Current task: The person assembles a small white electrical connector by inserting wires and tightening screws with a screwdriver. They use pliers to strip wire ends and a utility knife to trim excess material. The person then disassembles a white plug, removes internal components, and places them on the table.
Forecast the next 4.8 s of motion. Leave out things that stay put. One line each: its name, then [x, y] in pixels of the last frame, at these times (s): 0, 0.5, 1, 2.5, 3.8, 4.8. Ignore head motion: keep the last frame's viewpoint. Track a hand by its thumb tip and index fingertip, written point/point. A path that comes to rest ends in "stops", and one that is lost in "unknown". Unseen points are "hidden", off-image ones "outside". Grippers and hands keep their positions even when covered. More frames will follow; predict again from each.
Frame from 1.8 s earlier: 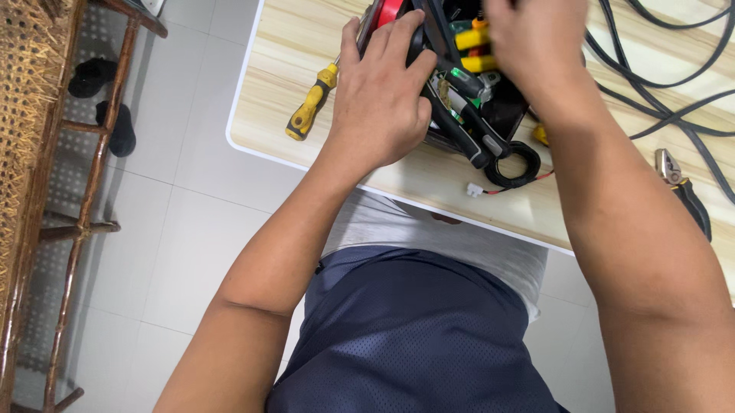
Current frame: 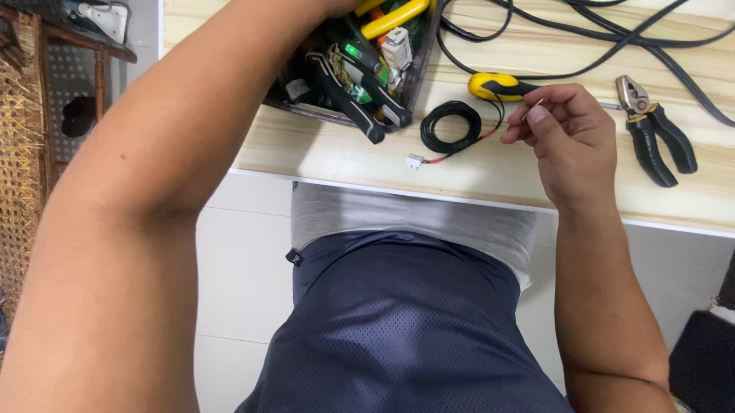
white terminal block connector: [413, 163] [413, 163] [413, 163] [413, 163] [427, 143] [421, 143]
orange-handled screwdriver: hidden hidden hidden [429, 188] [484, 165] [457, 171]
right hand: [532, 110]/[529, 98] [530, 114]/[531, 104] [548, 103]/[548, 96] [435, 216]/[429, 176] [491, 169]/[494, 157] [452, 181]/[467, 172]

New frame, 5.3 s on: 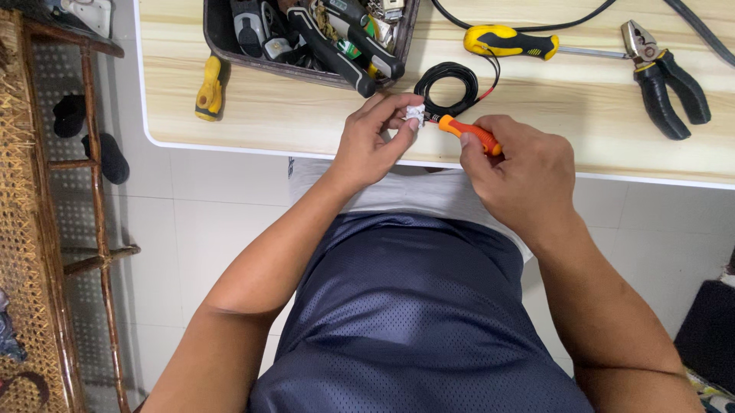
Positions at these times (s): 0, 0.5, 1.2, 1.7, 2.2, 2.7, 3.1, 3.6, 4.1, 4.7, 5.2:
orange-handled screwdriver: [466, 132] [470, 137] [453, 125] [440, 115] [452, 112] [459, 113] [442, 113] [465, 104] [462, 101] [455, 97] [461, 95]
right hand: [465, 135]/[475, 129] [471, 140]/[478, 134] [455, 138]/[461, 118] [445, 132]/[445, 112] [451, 125]/[460, 101] [448, 123]/[479, 114] [449, 128]/[450, 107] [457, 109]/[465, 91] [453, 114]/[465, 79] [457, 110]/[464, 75] [471, 103]/[480, 68]

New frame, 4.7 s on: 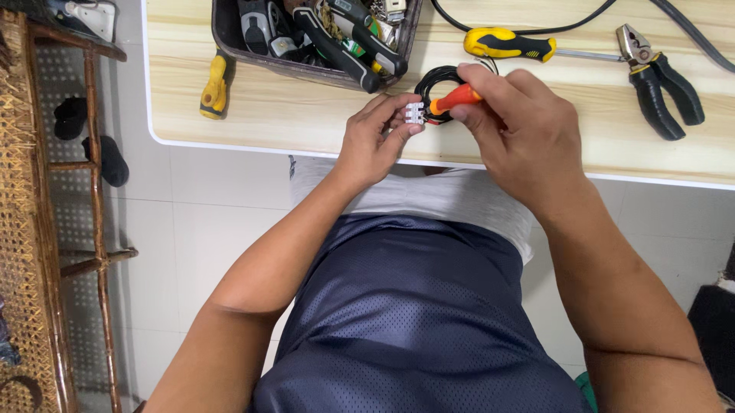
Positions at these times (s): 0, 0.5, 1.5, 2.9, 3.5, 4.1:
orange-handled screwdriver: [455, 99] [461, 96] [471, 99] [467, 108] [446, 129] [451, 120]
right hand: [456, 111]/[463, 77] [470, 104]/[480, 70] [453, 99]/[480, 64] [451, 112]/[479, 88] [429, 136]/[449, 114] [447, 129]/[464, 93]

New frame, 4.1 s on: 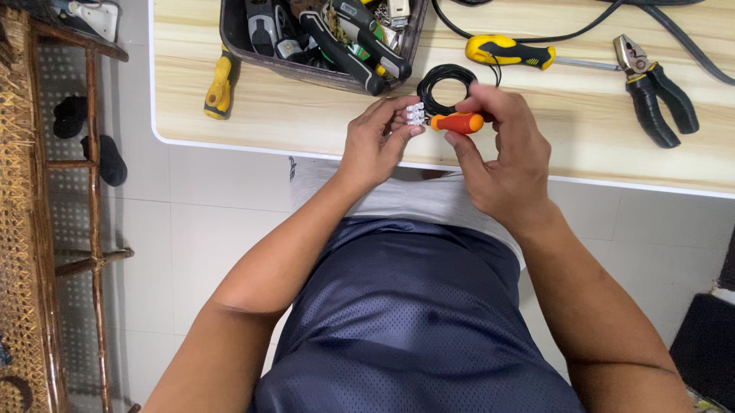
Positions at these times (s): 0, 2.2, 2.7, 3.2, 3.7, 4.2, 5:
white terminal block connector: [415, 114] outside [444, 50] [444, 58] [436, 58] [439, 61] [424, 29]
orange-handled screwdriver: [455, 123] [528, 125] [621, 9] [562, 21] [511, 54] [536, 54] [527, 34]
left hand: [419, 127]/[416, 98] outside [444, 81]/[447, 14] [443, 86]/[445, 24] [436, 84]/[437, 27] [440, 86]/[438, 29] [431, 55]/[424, 0]
right hand: [450, 132]/[468, 97] [513, 117]/[515, 89] [629, 13]/outside [550, 20]/[589, 7] [505, 86]/[547, 13] [497, 80]/outside [531, 71]/[581, 24]

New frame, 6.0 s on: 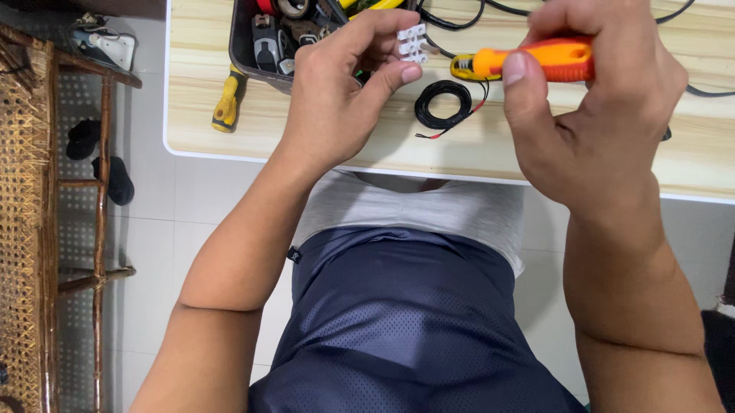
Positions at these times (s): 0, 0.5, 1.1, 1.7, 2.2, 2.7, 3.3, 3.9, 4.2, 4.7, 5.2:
white terminal block connector: [412, 44] [412, 51] [419, 54] [415, 57] [416, 56] [407, 50] [408, 54] [420, 63] [416, 60] [416, 63] [413, 69]
orange-handled screwdriver: [531, 61] [535, 54] [530, 56] [519, 63] [488, 81] [493, 94] [485, 100] [481, 111] [485, 103] [478, 92] [483, 109]
left hand: [412, 66]/[410, 14] [427, 71]/[412, 25] [430, 76]/[415, 35] [426, 77]/[416, 33] [414, 80]/[418, 35] [413, 72]/[408, 24] [412, 74]/[407, 30] [413, 81]/[416, 45] [412, 78]/[415, 40] [414, 77]/[415, 37] [411, 85]/[412, 45]
right hand: [540, 73]/[546, 57] [538, 54]/[559, 43] [524, 56]/[542, 40] [505, 72]/[529, 57] [497, 69]/[483, 86] [514, 72]/[486, 107] [485, 89]/[481, 106] [464, 114]/[485, 96] [474, 109]/[495, 79] [484, 85]/[489, 75] [466, 109]/[483, 101]

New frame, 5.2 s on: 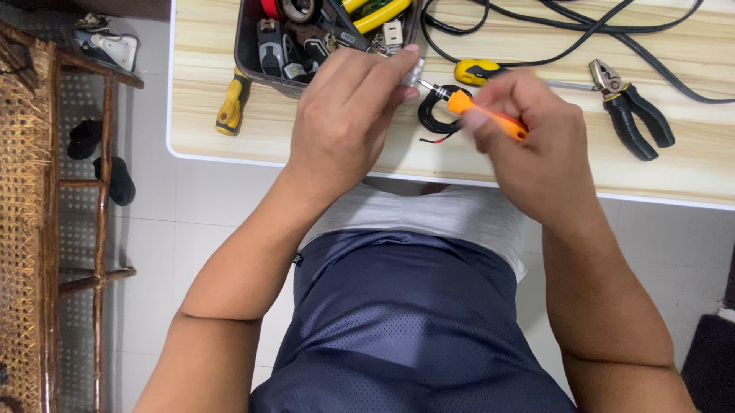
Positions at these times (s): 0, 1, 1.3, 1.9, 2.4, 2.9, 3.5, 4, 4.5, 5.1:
white terminal block connector: [413, 73] [376, 12] [383, 28] [398, 63] [398, 63] [398, 63] [398, 63] [398, 63] [398, 63] hidden
orange-handled screwdriver: [482, 114] [496, 132] [505, 133] outside [391, 20] stops
coil of black wire: [443, 111] [443, 111] [443, 111] [443, 111] [443, 111] [469, 119] [443, 135] [365, 15] [366, 6] [366, 6]
black-handled pliers: [628, 107] [628, 107] [628, 107] [628, 107] [628, 107] [628, 107] [628, 107] [628, 107] [612, 99] [698, 140]
long yellow and black screwdriver: [488, 72] [488, 72] [488, 72] [488, 72] [488, 72] [488, 72] [488, 72] [488, 72] [488, 72] [528, 91]
left hand: [411, 89]/[413, 50] [388, 16]/[367, 3] [396, 20]/outside [338, 151]/[328, 150] [350, 131]/[344, 101] [427, 191]/[433, 175] [425, 153]/[455, 117] [351, 22]/outside [498, 128]/[514, 104] [490, 122]/[492, 97]
right hand: [466, 113]/[482, 105] [504, 126]/[502, 106] [510, 135]/[507, 91] [458, 8]/outside [469, 17]/[463, 15] [475, 153]/[475, 133] [489, 183]/[516, 132] [515, 138]/[524, 118] [597, 133]/[640, 101] [624, 152]/[657, 130]

